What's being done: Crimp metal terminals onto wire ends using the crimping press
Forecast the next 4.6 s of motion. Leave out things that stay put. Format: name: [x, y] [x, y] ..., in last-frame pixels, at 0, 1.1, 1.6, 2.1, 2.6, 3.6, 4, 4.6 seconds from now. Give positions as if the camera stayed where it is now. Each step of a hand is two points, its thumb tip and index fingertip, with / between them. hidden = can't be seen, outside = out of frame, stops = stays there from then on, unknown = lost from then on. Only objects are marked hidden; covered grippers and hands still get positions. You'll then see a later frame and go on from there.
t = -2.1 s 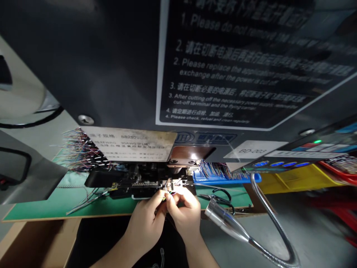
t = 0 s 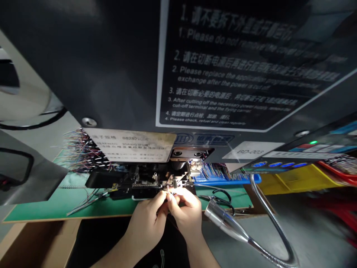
left hand: [162, 204]/[172, 200] [165, 205]/[170, 209] [165, 205]/[175, 203] [165, 203]/[172, 204] stops

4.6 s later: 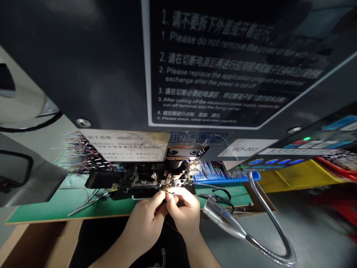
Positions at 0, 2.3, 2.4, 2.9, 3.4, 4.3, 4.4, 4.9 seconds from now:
black-sleeved multicolor wire harness: [100, 197] [104, 235] [117, 240] [129, 230] [134, 230] [128, 233] [130, 231] [133, 228]
left hand: [164, 204]/[171, 205] [102, 237]/[106, 244] [115, 238]/[119, 249] [127, 236]/[132, 223] [133, 230]/[138, 219] [135, 229]/[141, 219] [137, 228]/[141, 219] [136, 225]/[144, 216]

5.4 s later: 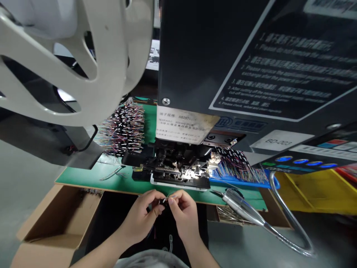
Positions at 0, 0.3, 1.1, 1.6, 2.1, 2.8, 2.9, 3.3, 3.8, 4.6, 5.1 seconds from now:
black-sleeved multicolor wire harness: [162, 203] [168, 200] [186, 194] [184, 189] stops
left hand: [165, 204]/[166, 204] [170, 201]/[171, 198] [190, 192]/[186, 191] [185, 191]/[187, 193] [185, 189]/[193, 187] [186, 189]/[192, 188] [185, 189]/[192, 189] [185, 189]/[191, 187] [187, 192]/[189, 190] [184, 189]/[190, 187] [184, 190]/[186, 194]
right hand: [168, 197]/[171, 204] [173, 194]/[174, 194] [191, 183]/[189, 186] [188, 183]/[185, 179] [187, 181]/[185, 179] [188, 181]/[185, 180] [187, 181]/[184, 178] [188, 181]/[186, 179] [188, 182]/[188, 187] [188, 180]/[186, 178] [188, 183]/[186, 187]

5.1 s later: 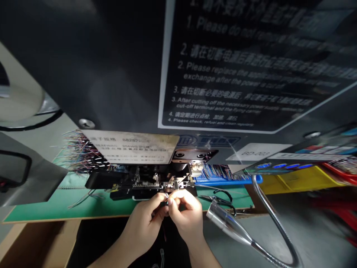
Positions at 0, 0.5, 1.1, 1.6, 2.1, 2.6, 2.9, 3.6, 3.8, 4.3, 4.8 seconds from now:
left hand: [167, 206]/[169, 210] [165, 207]/[173, 206] [166, 204]/[175, 196] [168, 206]/[175, 205] [171, 207]/[174, 205] [164, 206]/[173, 201] [163, 206]/[171, 205] [166, 204]/[173, 199] [167, 205]/[174, 201] [166, 203]/[173, 197] [165, 206]/[173, 205]
right hand: [170, 197]/[169, 202] [172, 197]/[170, 198] [172, 194]/[168, 191] [169, 197]/[168, 195] [170, 196]/[171, 200] [170, 197]/[169, 197] [169, 197]/[169, 196] [169, 195]/[170, 195] [170, 196]/[167, 196] [169, 195]/[167, 192] [171, 198]/[166, 198]

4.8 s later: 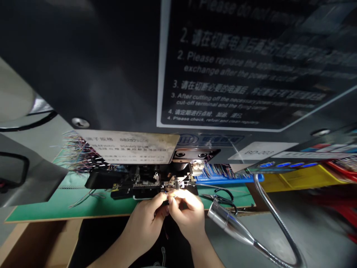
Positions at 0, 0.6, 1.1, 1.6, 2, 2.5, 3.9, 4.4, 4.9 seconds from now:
left hand: [166, 206]/[174, 204] [166, 205]/[175, 202] [166, 204]/[177, 197] [168, 206]/[174, 206] [169, 207]/[176, 202] [168, 207]/[175, 203] [167, 206]/[170, 212] [166, 206]/[172, 206] [164, 203]/[176, 196]
right hand: [172, 198]/[167, 197] [172, 196]/[168, 192] [173, 193]/[169, 194] [173, 196]/[170, 197] [174, 197]/[175, 202] [173, 197]/[175, 203] [171, 196]/[170, 193] stops

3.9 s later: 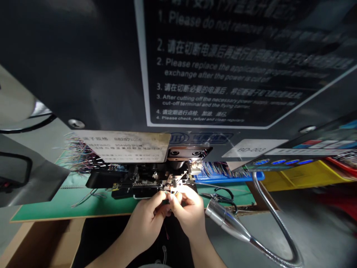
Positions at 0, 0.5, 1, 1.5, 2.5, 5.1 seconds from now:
left hand: [166, 205]/[169, 210] [165, 204]/[172, 204] [163, 202]/[175, 195] [165, 204]/[173, 202] [166, 206]/[171, 203] [93, 230]/[96, 231]
right hand: [170, 194]/[169, 192] [170, 195]/[167, 192] [170, 193]/[167, 190] [171, 194]/[169, 193] [169, 210]/[171, 201] [148, 246]/[148, 235]

